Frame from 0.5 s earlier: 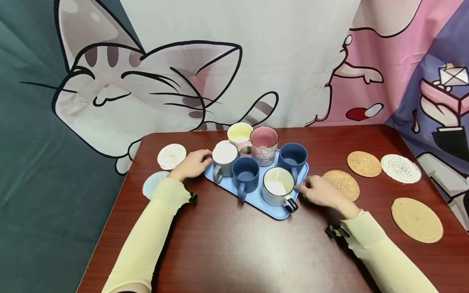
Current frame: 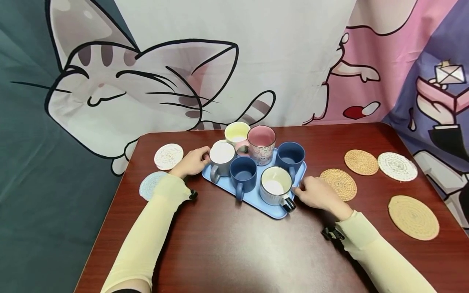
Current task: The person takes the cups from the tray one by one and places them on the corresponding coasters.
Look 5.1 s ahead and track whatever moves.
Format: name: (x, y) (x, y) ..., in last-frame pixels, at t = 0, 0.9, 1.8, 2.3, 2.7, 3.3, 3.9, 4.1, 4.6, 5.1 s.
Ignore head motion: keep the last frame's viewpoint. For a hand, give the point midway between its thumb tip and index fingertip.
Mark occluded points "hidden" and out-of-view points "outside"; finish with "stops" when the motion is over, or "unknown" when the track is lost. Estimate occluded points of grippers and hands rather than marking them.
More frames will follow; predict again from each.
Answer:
light blue tray with six mugs: (256, 178) (256, 179) (255, 181) (256, 182) (256, 182) (254, 185) stops
left hand: (209, 159) (207, 164) (203, 190) (204, 200) (203, 203) (200, 207) (200, 208) (201, 207) (204, 199) (204, 199)
right hand: (299, 193) (300, 194) (303, 182) (301, 181) (300, 181) (303, 184) (307, 188) (306, 188) (323, 179) (333, 193)

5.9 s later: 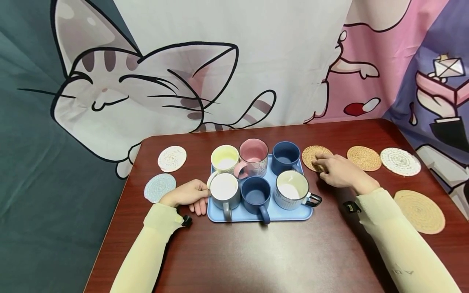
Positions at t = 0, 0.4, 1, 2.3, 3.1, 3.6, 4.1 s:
small orange woven coaster: (318, 159) (306, 148) (292, 140) (281, 135) (273, 134) stops
right hand: (317, 169) (306, 157) (294, 150) (294, 144) (335, 152) (356, 161) (357, 162)

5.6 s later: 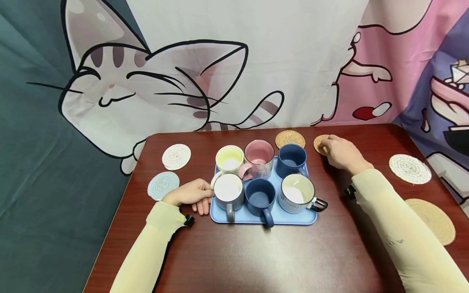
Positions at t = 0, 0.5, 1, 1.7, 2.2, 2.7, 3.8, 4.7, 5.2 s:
small orange woven coaster: (329, 146) (314, 143) (305, 142) stops
white crocheted coaster: (410, 169) (410, 169) (410, 169) (410, 169) (410, 169) (410, 169) (409, 168) (402, 166) (378, 157)
right hand: (324, 150) (311, 147) (303, 148) (304, 148) (310, 149) (329, 152) (394, 164) (389, 167) (366, 161)

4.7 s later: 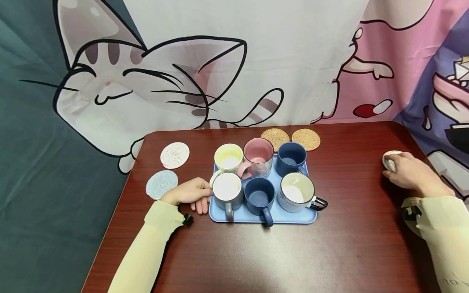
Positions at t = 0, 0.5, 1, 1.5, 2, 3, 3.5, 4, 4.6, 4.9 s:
white crocheted coaster: (402, 164) (378, 156) (360, 149) (347, 145) (340, 142) stops
right hand: (390, 165) (366, 159) (348, 153) (341, 148) (335, 145) (331, 144) (333, 146) (343, 153) (375, 178) (400, 196)

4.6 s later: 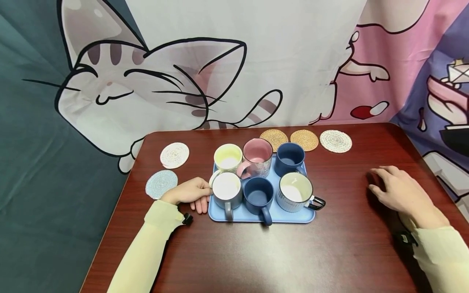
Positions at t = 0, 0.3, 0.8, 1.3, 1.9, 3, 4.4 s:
large beige woven coaster: (424, 219) (424, 219) (424, 220) (424, 219) (411, 208) (365, 173) (344, 170)
right hand: (372, 179) (396, 196) (411, 210) (411, 212) (397, 205) (353, 174) (334, 173)

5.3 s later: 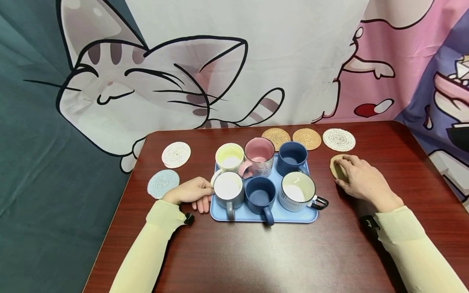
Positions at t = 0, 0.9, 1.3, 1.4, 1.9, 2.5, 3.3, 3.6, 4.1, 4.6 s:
pale pink woven coaster: (176, 155) (176, 155) (176, 155) (176, 155) (176, 155) (176, 155) (176, 155) (177, 155) (181, 152) (193, 147)
left hand: (212, 197) (212, 197) (211, 197) (211, 197) (211, 198) (211, 177) (193, 157) (185, 157) (189, 155) (198, 150)
right hand: (338, 171) (321, 182) (319, 190) stops

